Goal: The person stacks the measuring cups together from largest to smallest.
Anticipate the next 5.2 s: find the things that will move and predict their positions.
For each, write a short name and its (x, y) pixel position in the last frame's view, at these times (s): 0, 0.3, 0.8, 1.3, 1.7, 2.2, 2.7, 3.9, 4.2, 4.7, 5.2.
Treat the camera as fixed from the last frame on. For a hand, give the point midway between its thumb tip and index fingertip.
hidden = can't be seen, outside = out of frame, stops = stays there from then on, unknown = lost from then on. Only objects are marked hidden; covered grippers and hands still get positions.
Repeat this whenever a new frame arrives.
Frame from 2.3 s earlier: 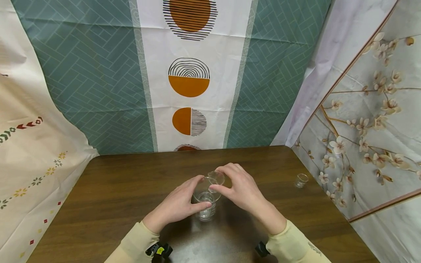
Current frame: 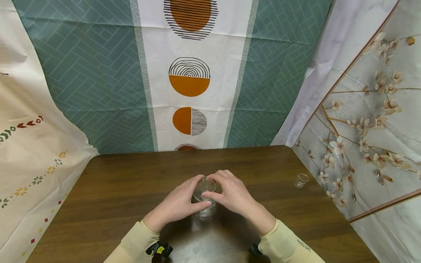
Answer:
small clear glass measuring cup: (209, 188) (208, 188) (207, 191) (207, 192) (207, 193) (207, 195) (206, 196) stops

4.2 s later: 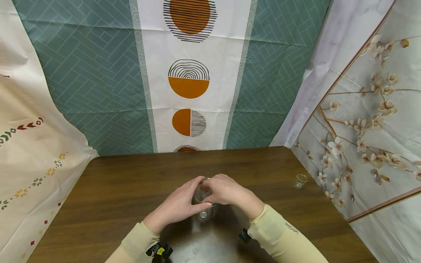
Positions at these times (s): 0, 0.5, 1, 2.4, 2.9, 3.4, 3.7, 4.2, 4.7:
right hand: (200, 198) (200, 198) (200, 198) (199, 199) (200, 198) (203, 196) (204, 195) (209, 194) (212, 194)

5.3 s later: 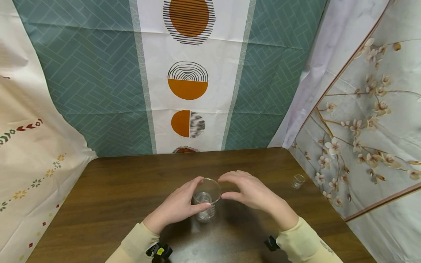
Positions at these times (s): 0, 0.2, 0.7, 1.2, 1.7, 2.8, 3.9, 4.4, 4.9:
right hand: (219, 190) (223, 186) (233, 179) (244, 174) (257, 169) (277, 165) (291, 165) (298, 168) (299, 169)

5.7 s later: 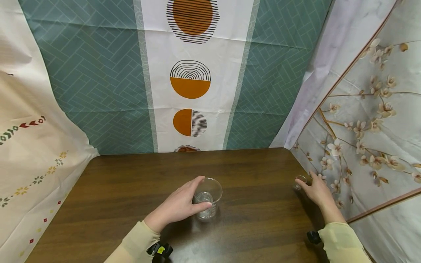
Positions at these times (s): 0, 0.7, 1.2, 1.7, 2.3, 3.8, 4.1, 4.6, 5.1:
smallest clear glass measuring cup: (300, 182) (300, 182) (300, 182) (300, 182) (298, 182) (274, 175) (270, 174) (263, 174) (252, 175)
right hand: (303, 175) (302, 177) (301, 178) (301, 179) (299, 179) (274, 170) (269, 170) (261, 171) (250, 173)

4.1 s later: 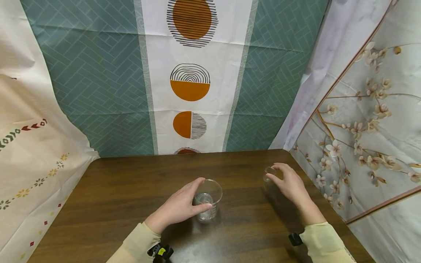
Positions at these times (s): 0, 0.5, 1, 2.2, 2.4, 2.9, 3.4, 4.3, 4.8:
smallest clear glass measuring cup: (270, 175) (262, 175) (252, 176) (237, 179) (236, 179) (230, 180) (225, 182) (217, 184) (213, 186)
right hand: (268, 171) (260, 172) (250, 174) (235, 178) (233, 178) (227, 179) (222, 182) (214, 185) (210, 187)

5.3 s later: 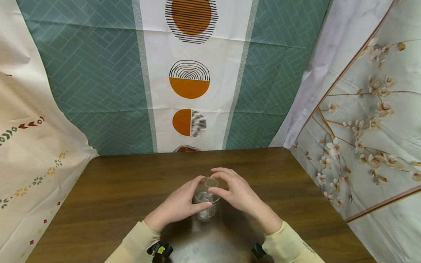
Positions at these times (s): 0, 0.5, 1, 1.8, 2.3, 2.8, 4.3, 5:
right hand: (208, 186) (205, 187) (204, 190) (204, 191) (204, 192) (204, 193) (204, 197) (204, 197)

